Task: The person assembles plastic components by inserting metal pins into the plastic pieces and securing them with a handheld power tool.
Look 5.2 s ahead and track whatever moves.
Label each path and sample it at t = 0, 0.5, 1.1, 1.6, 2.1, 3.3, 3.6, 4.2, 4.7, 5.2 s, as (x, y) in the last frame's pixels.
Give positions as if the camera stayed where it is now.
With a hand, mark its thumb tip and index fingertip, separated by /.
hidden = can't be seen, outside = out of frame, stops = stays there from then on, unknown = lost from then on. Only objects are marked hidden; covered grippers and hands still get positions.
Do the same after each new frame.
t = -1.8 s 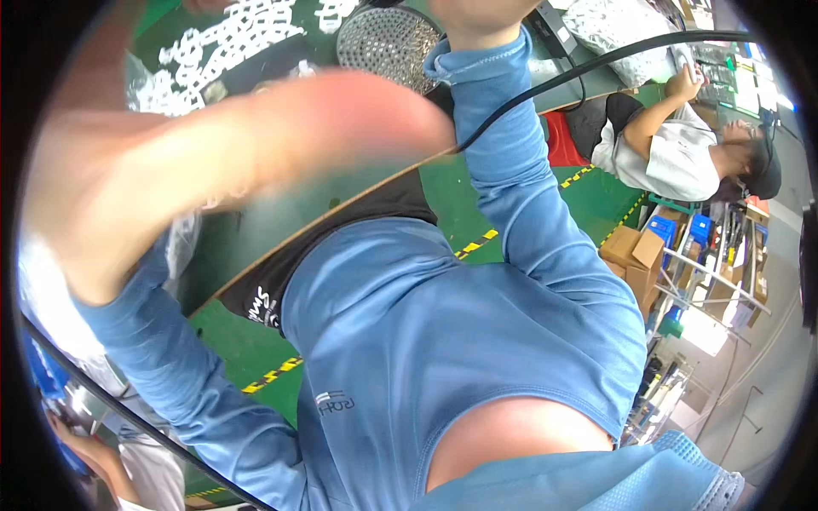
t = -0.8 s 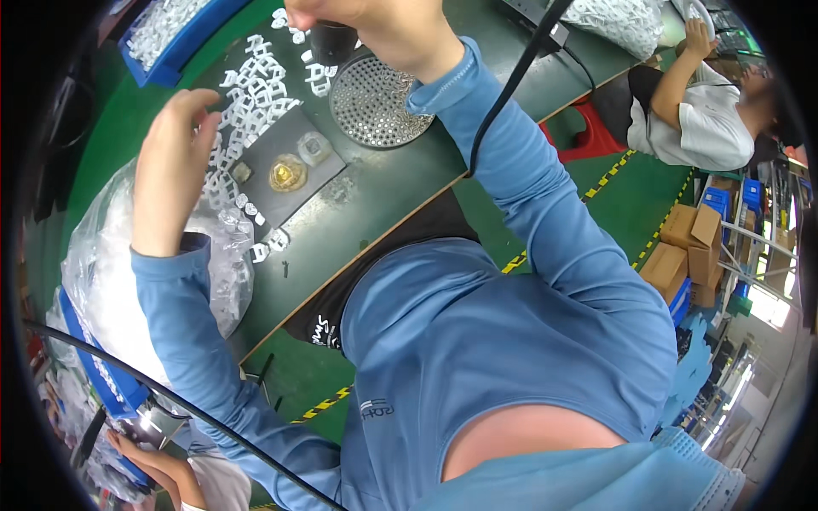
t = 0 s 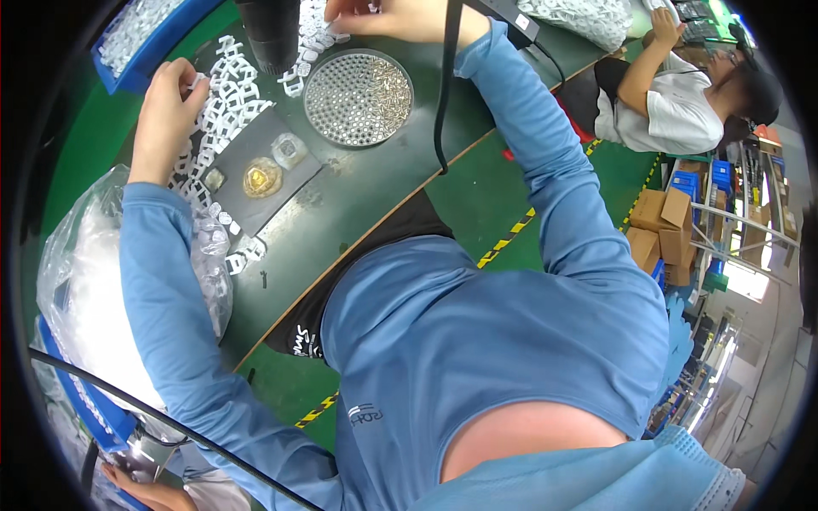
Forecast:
left hand: (201, 81)/(185, 83) (240, 70)/(228, 54) (245, 57)/(238, 41) (244, 55)/(235, 40) (244, 56)/(236, 40) (194, 152)/(178, 154) (194, 150)/(179, 152) (195, 148)/(181, 142) stops
right hand: (333, 20)/(334, 14) (350, 39)/(342, 34) (338, 39)/(331, 30) (318, 54)/(320, 39) (320, 54)/(323, 35) (308, 162)/(289, 154) (300, 162)/(288, 144) (324, 119)/(292, 115) (309, 131)/(301, 126) (302, 154)/(296, 136)

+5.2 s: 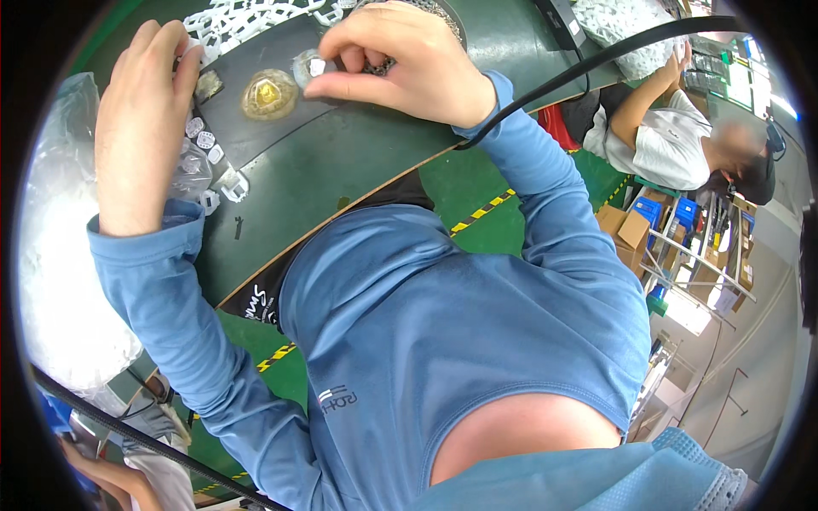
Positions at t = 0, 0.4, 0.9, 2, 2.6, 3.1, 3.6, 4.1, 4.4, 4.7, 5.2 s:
small white plastic cap: (316, 66) (304, 69) hidden (306, 71) (313, 47) (321, 70) (313, 70) (307, 80) (305, 70) stops
white plastic frame clip: hidden hidden (195, 36) (212, 32) (301, 51) (316, 64) (312, 67) (307, 78) (305, 67) stops
left hand: (192, 47)/(179, 40) (188, 54)/(171, 52) (195, 42)/(171, 35) (233, 34)/(204, 20) (292, 61)/(290, 39) (296, 67)/(303, 58) (252, 42)/(253, 33) (313, 95)/(298, 48) (311, 84)/(300, 56) (311, 89)/(301, 62) (313, 85)/(304, 56)
right hand: (324, 78)/(326, 56) (323, 82)/(317, 61) (323, 64)/(327, 50) (321, 83)/(314, 66) (314, 59)/(306, 30) (313, 87)/(297, 36) (312, 97)/(300, 61) outside unknown

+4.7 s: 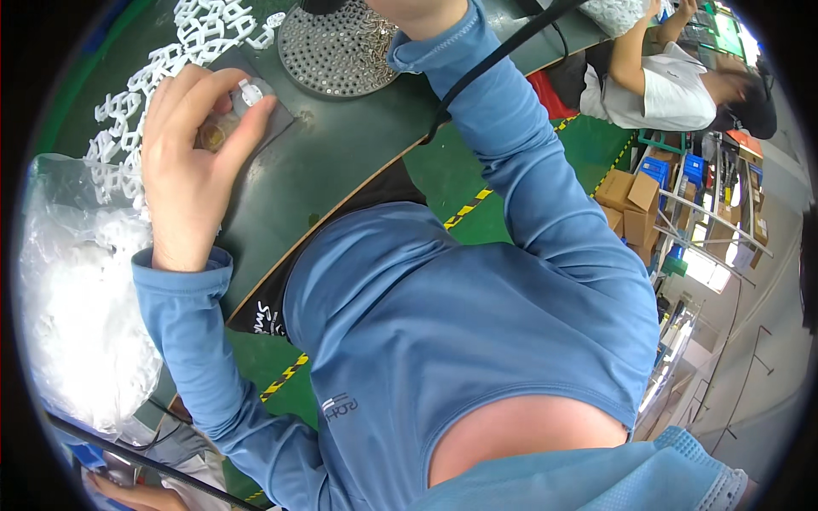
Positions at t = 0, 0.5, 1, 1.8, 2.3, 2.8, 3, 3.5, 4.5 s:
black electric screwdriver: (322, 5) (315, 8) (292, 20) (249, 66) (249, 70) (270, 57) (269, 53) (332, 27) (316, 27)

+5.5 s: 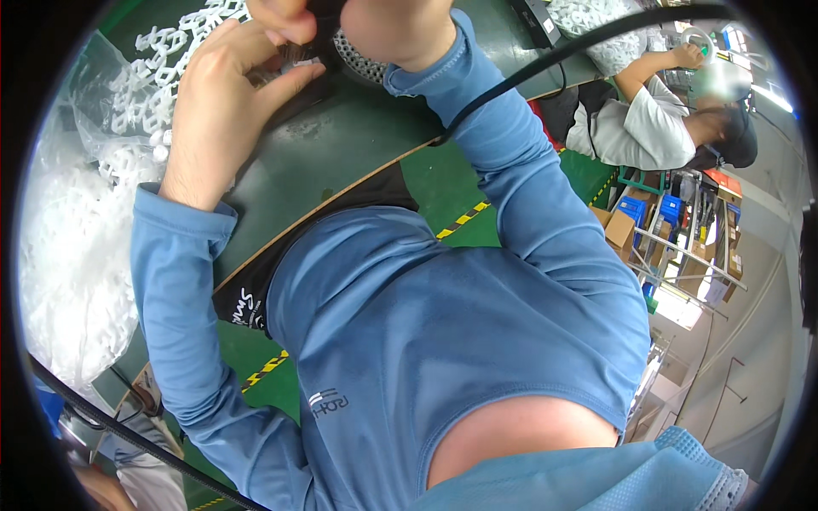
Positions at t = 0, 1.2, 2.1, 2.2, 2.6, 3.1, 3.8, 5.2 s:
black electric screwdriver: (322, 26) outside outside outside outside outside stops
left hand: (304, 72)/(283, 48) (316, 73)/(315, 52) unknown
right hand: outside (354, 9)/outside unknown

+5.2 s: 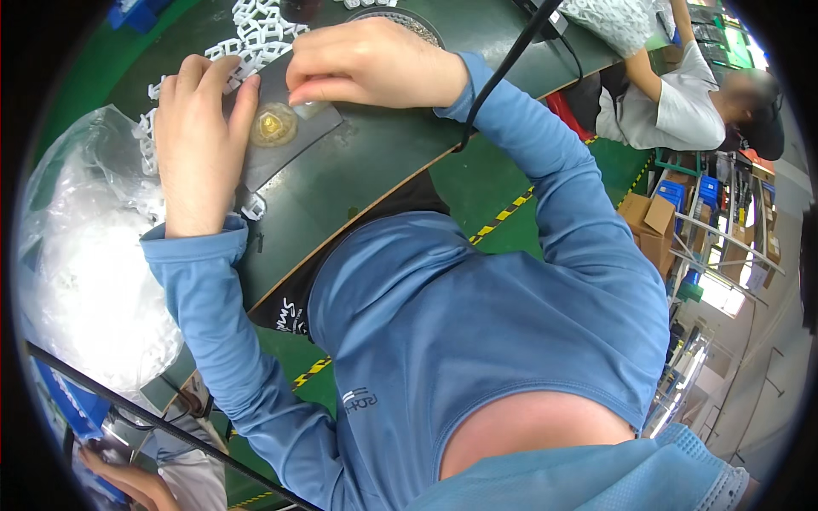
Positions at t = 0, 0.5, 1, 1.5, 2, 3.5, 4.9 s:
black electric screwdriver: (300, 10) (300, 10) (300, 10) (300, 10) hidden (398, 27) hidden
small white plastic cap: hidden hidden hidden (299, 68) (320, 77) (307, 89) (310, 89)
white plastic frame clip: hidden hidden (282, 84) (298, 62) (317, 74) (304, 87) (309, 87)
left hand: (250, 79)/(236, 61) (221, 49)/(210, 39) (278, 86)/(273, 77) (281, 74)/(285, 63) (244, 69)/(241, 60) (315, 98)/(303, 75) (315, 90)/(301, 84)
right hand: (297, 105)/(300, 85) (296, 110)/(300, 91) (302, 91)/(291, 72) (303, 97)/(302, 68) (325, 87)/(312, 55) unknown

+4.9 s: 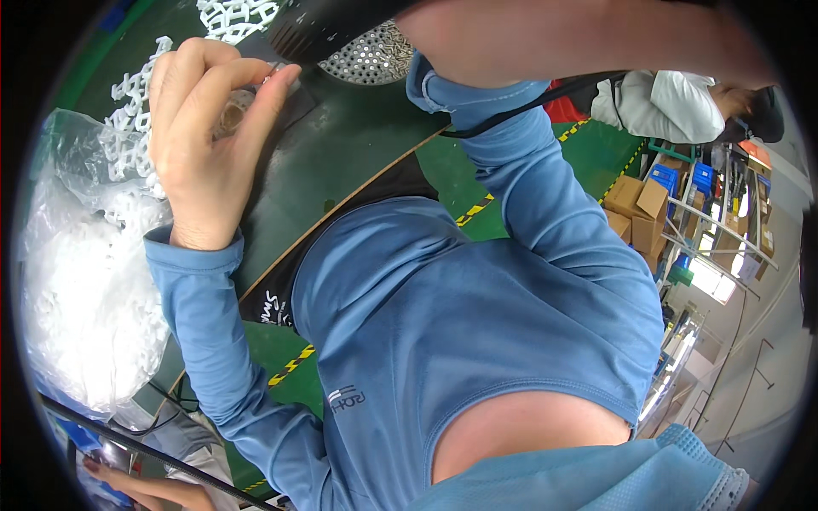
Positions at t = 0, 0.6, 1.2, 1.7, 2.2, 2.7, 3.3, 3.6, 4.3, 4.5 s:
black electric screwdriver: hidden (320, 23) (309, 36) (286, 46) (319, 28) (333, 11) (337, 10) (343, 1) (276, 46) (276, 50)
left hand: (282, 75)/(263, 69) (289, 88)/(266, 51) (287, 83)/(263, 61) (290, 80)/(264, 62) (290, 84)/(263, 66) (285, 88)/(266, 62) (286, 86)/(266, 61) (290, 82)/(268, 59) (294, 76)/(254, 80) (294, 75)/(255, 73)

